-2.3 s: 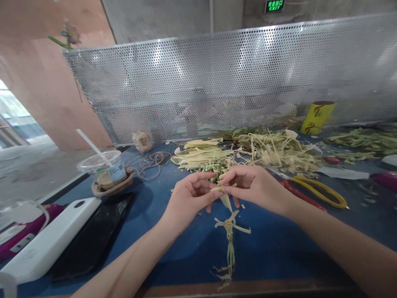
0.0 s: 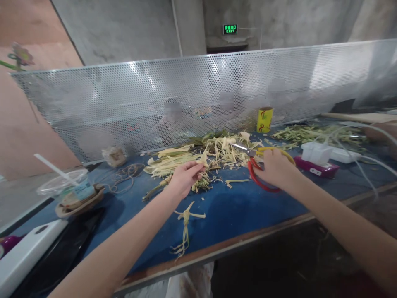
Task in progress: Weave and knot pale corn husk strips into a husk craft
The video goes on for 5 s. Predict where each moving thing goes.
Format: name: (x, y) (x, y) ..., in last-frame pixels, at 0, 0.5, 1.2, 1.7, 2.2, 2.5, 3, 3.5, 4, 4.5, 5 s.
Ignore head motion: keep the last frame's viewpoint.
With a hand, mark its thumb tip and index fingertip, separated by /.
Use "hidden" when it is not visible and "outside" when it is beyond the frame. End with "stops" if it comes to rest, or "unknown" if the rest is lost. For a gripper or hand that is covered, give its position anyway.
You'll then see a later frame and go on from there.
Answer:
scissors with red and yellow handles: (261, 162) (259, 172) (258, 173) (264, 167) (258, 168) (255, 170) (259, 173) (266, 170) (261, 171) (254, 175) (257, 176)
small folded corn husk piece: (203, 158) (207, 153) (224, 152) (236, 149) (222, 150) (220, 151) (223, 152) (234, 151) (226, 154) stops
left hand: (206, 163)/(203, 166) (210, 158)/(206, 161) (224, 156)/(222, 153) (237, 151)/(234, 148) (226, 152)/(225, 152) (224, 154)/(217, 144) (227, 157)/(220, 140) (236, 155)/(228, 138) (229, 157)/(222, 141) (228, 158)/(223, 141) (230, 157)/(226, 141)
right hand: (250, 162)/(263, 159) (250, 171)/(258, 173) (246, 177)/(258, 179) (254, 165)/(262, 172) (250, 173)/(263, 174) (246, 176)/(259, 176) (249, 178)/(262, 180) (257, 170)/(268, 177) (250, 176)/(260, 176) (245, 179)/(254, 180) (247, 180)/(256, 181)

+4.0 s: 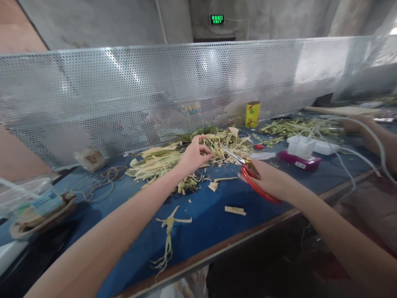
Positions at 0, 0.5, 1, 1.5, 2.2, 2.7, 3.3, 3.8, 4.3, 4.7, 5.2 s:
knotted corn husk figure: (169, 229) (169, 229) (169, 229) (169, 229) (169, 229) (169, 229) (169, 229) (169, 229) (169, 229) (169, 223) (151, 187)
scissors with red and yellow handles: (249, 170) (242, 174) (245, 175) (246, 176) (248, 175) (247, 159) (235, 172) stops
small folded corn husk piece: (213, 153) (212, 155) (215, 154) (217, 153) (220, 152) (210, 150) (175, 184) (151, 193) (140, 184) (141, 186) (128, 179)
flat rectangular husk scrap: (235, 210) (235, 210) (235, 210) (235, 210) (235, 210) (235, 210) (231, 210) (211, 189) hidden hidden hidden
left hand: (215, 157)/(209, 140) (215, 157)/(209, 139) (217, 157)/(212, 139) (217, 156)/(213, 138) (222, 155)/(217, 136) (212, 151)/(206, 141) (175, 185)/(173, 169) (150, 195)/(149, 182) (138, 185)/(136, 175) (141, 188)/(140, 178) (127, 184)/(132, 178)
right hand: (238, 176)/(248, 174) (233, 179)/(242, 179) (235, 181)/(244, 180) (236, 181)/(245, 182) (238, 179)/(246, 180) (239, 158)/(250, 162) (227, 210)/(231, 205) (211, 188)/(209, 190) (155, 203)/(180, 197) (164, 228)/(169, 218) (147, 191)/(152, 170)

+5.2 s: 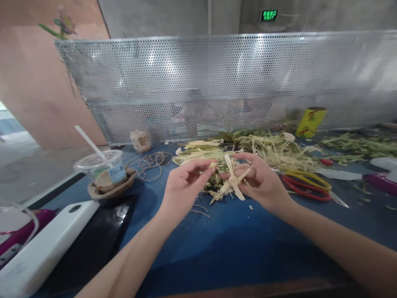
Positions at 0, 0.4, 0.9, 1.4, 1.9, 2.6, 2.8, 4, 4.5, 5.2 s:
knotted corn husk figure: (234, 180) (236, 182) (233, 182) (235, 183) (238, 186) (237, 194) (238, 197) (237, 191) (238, 193) (238, 195)
small folded corn husk piece: (213, 165) (217, 170) (221, 174) (224, 176) hidden hidden hidden hidden hidden hidden
left hand: (214, 170)/(215, 164) (217, 175)/(219, 168) (220, 178)/(220, 175) (223, 179)/(223, 178) (226, 187)/(233, 186) (226, 188)/(233, 188) (226, 189)/(235, 187) (226, 186)/(217, 157) (225, 185)/(221, 164) (229, 189)/(233, 188)
right hand: (232, 183)/(233, 160) (235, 185)/(233, 172) (228, 194)/(225, 179) (228, 193)/(219, 183) (228, 196)/(231, 180) (234, 199)/(223, 188) (231, 192)/(224, 186) (233, 188)/(233, 183) (232, 190)/(232, 185) (238, 184)/(241, 180)

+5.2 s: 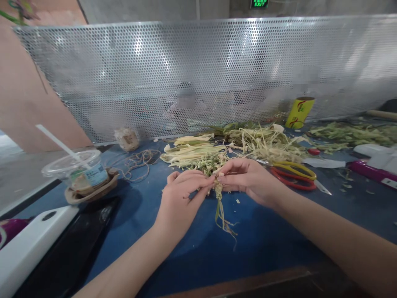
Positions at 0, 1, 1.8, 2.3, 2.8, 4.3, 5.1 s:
knotted corn husk figure: (219, 192) (223, 191) (215, 193) (210, 192) (218, 172) (237, 195) (228, 199)
left hand: (210, 186)/(215, 185) (212, 187)/(217, 187) (206, 183)/(203, 178) (204, 177)/(202, 174) (187, 164)/(188, 167) (205, 183)/(209, 171) (215, 193)/(215, 183)
right hand: (218, 181)/(223, 176) (217, 178)/(220, 178) (209, 172)/(212, 174) (210, 168)/(214, 172) (215, 170)/(214, 165) (210, 174)/(220, 187) (215, 215)/(230, 152)

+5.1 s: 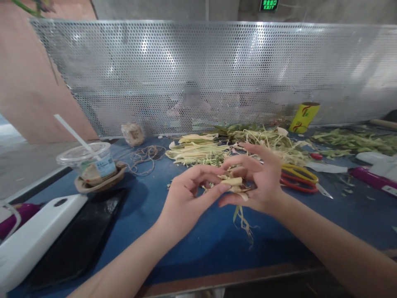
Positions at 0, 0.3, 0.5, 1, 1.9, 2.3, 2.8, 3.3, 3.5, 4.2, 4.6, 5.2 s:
knotted corn husk figure: (236, 192) (239, 197) (240, 199) (244, 198) (233, 190) (231, 190) (229, 190) (228, 189) (228, 192) (225, 193) (213, 192) (221, 184)
left hand: (224, 186)/(224, 177) (228, 189)/(230, 190) (229, 190)/(229, 191) (237, 202)/(236, 199) (220, 188)/(225, 186) (220, 190)/(226, 186) (223, 186)/(227, 187) (218, 183)/(221, 179) (219, 182)/(224, 180) (224, 183)/(221, 173) (226, 197)/(217, 175) (187, 187)/(194, 173)
right hand: (223, 207)/(241, 148) (224, 207)/(242, 150) (223, 210)/(239, 154) (231, 209)/(248, 155) (229, 193)/(220, 178) (229, 192)/(223, 181) (228, 185)/(222, 176) (227, 179)/(226, 177) (230, 178)/(232, 182) (229, 179)/(235, 186) (225, 183)/(232, 189) (226, 173)/(235, 179)

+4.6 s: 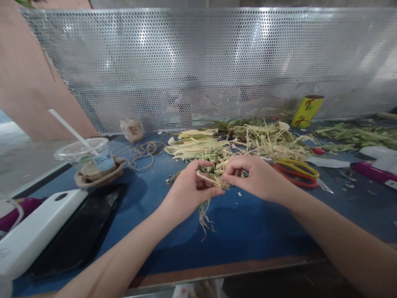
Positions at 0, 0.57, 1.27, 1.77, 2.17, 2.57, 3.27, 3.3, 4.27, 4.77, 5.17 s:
knotted corn husk figure: (210, 187) (219, 179) (222, 177) (219, 190) (217, 186) (216, 187) (213, 171) (213, 171) (208, 167) stops
left hand: (223, 192)/(214, 169) (184, 182)/(191, 168) (188, 169)/(191, 150) (218, 164)/(204, 145) (216, 167)/(206, 147) (212, 162)/(211, 156) (223, 172)/(207, 154) (223, 172)/(205, 153) (214, 168)/(204, 155) (215, 168)/(208, 156) (211, 165)/(209, 163)
right hand: (222, 178)/(230, 184) (224, 167)/(232, 174) (225, 168)/(232, 174) (221, 177)/(224, 182) (222, 172)/(222, 177) (220, 175)/(218, 179) (222, 166)/(218, 172) (222, 166)/(218, 172) (217, 175)/(213, 165) (219, 172)/(215, 149) (228, 171)/(217, 146)

